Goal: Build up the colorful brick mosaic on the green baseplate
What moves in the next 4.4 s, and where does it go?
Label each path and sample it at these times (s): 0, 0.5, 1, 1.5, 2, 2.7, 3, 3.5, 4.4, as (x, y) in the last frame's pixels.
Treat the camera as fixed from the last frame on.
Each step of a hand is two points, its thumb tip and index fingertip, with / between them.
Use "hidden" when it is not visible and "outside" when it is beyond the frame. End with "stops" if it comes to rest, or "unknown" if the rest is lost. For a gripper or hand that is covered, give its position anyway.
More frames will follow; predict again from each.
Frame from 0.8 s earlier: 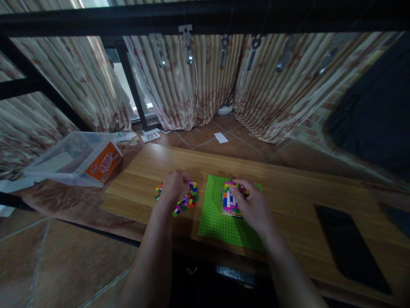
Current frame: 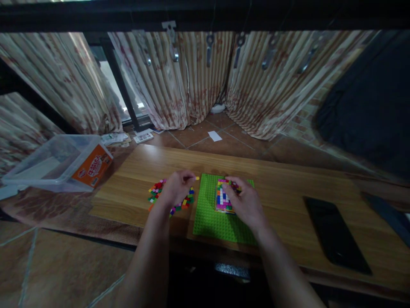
small yellow brick: (197, 178) (223, 182) (229, 182) (218, 184) (218, 185) hidden hidden hidden hidden
left hand: (194, 179)/(196, 182) (223, 184)/(223, 187) (210, 182)/(212, 184) (213, 186)/(220, 189) (215, 190)/(223, 189) (216, 191)/(221, 195) (216, 190)/(222, 191) (220, 190)/(224, 177) (211, 193)/(219, 191)
right hand: (225, 184)/(224, 180) (226, 183)/(223, 184) (233, 182)/(227, 181) (220, 186)/(216, 187) (221, 184)/(218, 184) (223, 187)/(216, 184) (224, 189)/(217, 184) (221, 189)/(219, 186) (222, 187)/(220, 188)

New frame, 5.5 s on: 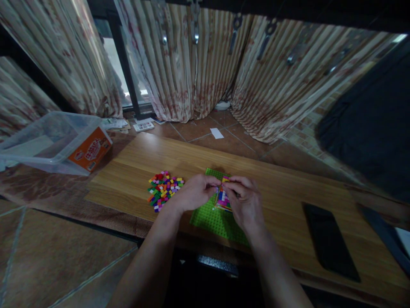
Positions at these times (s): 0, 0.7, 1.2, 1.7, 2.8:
small light purple brick: (221, 187) (217, 189) (222, 184) (231, 187) hidden
left hand: (216, 191)/(227, 192) (217, 191)/(225, 191) (225, 189)/(224, 176) (210, 175)/(213, 175) (231, 181)/(229, 179)
right hand: (225, 186)/(219, 187) (226, 186)/(221, 187) (224, 189)/(221, 184) (234, 188)/(231, 188) (260, 184)/(257, 181)

